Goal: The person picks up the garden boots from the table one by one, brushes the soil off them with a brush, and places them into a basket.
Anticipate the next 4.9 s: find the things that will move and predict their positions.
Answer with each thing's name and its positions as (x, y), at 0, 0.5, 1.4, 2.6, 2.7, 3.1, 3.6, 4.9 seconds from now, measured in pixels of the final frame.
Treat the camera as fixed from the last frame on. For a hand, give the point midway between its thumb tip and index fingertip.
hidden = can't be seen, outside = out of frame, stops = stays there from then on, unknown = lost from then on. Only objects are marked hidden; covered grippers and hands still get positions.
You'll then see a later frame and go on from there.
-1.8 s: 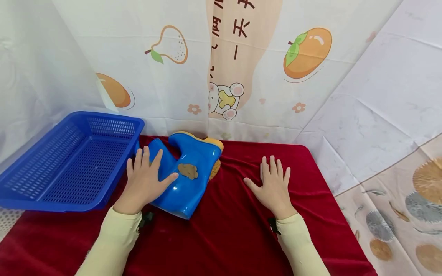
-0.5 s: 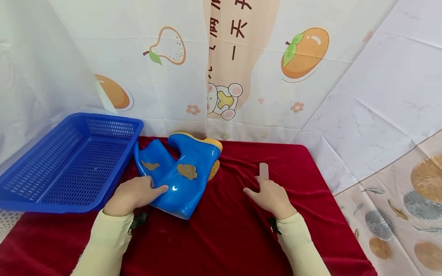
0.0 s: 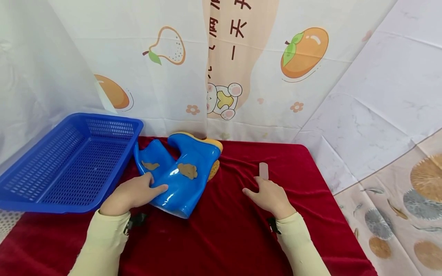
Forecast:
blue rubber boot with yellow sole: (191, 169) (191, 167) (191, 167) (202, 161) (203, 161) (204, 158) (204, 155) (192, 134)
left hand: (156, 189) (156, 177) (160, 169) (178, 165) (181, 168) (206, 176) (220, 167) (193, 132)

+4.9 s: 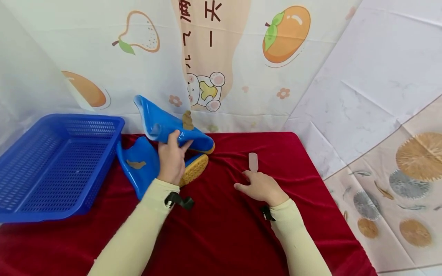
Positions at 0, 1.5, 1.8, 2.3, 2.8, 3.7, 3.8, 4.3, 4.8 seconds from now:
blue rubber boot with yellow sole: (173, 129) (169, 129) (163, 128) (165, 142) (160, 139) (158, 137) (156, 136) (160, 137) (161, 137)
pink cleaning brush: (253, 166) (253, 166) (253, 166) (253, 170) (251, 169) (249, 157) (249, 152) (254, 140) (210, 149)
left hand: (173, 127) (158, 125) (150, 124) (151, 140) (149, 141) (147, 137) (144, 136) (147, 138) (152, 138)
right hand: (238, 181) (239, 180) (242, 174) (252, 184) (256, 186) (255, 170) (254, 166) (255, 152) (218, 158)

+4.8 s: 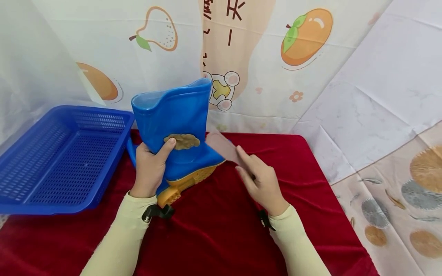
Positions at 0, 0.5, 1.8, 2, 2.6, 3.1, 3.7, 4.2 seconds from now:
pink cleaning brush: (229, 150) (206, 149) (206, 149) (204, 149) (197, 158) (200, 154) stops
right hand: (236, 159) (214, 160) (217, 159) (215, 162) (210, 169) (215, 164) stops

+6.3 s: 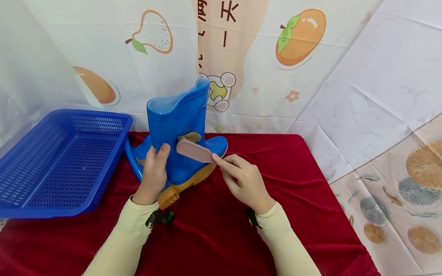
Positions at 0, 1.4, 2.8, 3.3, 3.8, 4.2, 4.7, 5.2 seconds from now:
pink cleaning brush: (200, 153) (206, 149) (208, 148) (204, 150) (210, 148) (215, 146) (222, 145) (225, 145)
right hand: (215, 164) (218, 159) (220, 159) (217, 161) (221, 158) (227, 156) (232, 154) (234, 153)

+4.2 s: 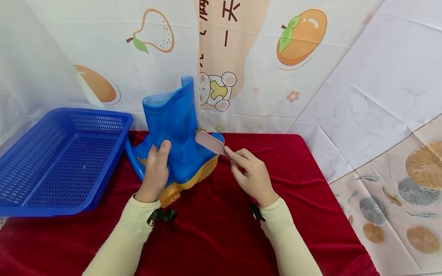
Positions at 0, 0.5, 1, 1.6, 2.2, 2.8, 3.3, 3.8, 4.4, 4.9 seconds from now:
blue rubber boot with yellow sole: (175, 133) (175, 133) (175, 133) (177, 134) (182, 136) (181, 136) (187, 136) (199, 144) (223, 162) (214, 168)
pink cleaning brush: (216, 146) (222, 144) (226, 144) (229, 141) (232, 140) (235, 138) (239, 137) (261, 128) (274, 124) (270, 124)
left hand: (164, 135) (164, 136) (164, 136) (165, 136) (178, 143) (177, 142) (178, 140) (182, 137) (207, 152) (198, 163)
right hand: (228, 155) (233, 154) (235, 153) (236, 149) (241, 157) (240, 158) (244, 156) (261, 150) (268, 147) (267, 146)

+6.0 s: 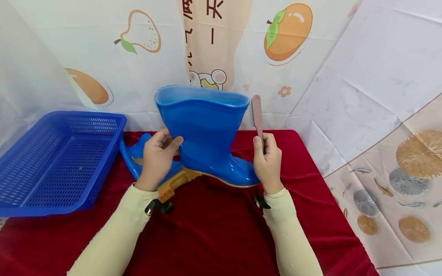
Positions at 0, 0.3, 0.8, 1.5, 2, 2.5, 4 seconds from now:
blue rubber boot with yellow sole: (205, 138) (202, 145) (208, 155) (211, 153) (205, 149) (193, 139) (186, 130)
pink cleaning brush: (258, 119) (241, 138) hidden hidden hidden (222, 130) (218, 133)
left hand: (178, 136) (177, 128) (187, 128) (208, 155) (209, 151) (184, 124) (168, 126)
right hand: (255, 141) (239, 146) (231, 160) (227, 160) (224, 156) (230, 149) (225, 148)

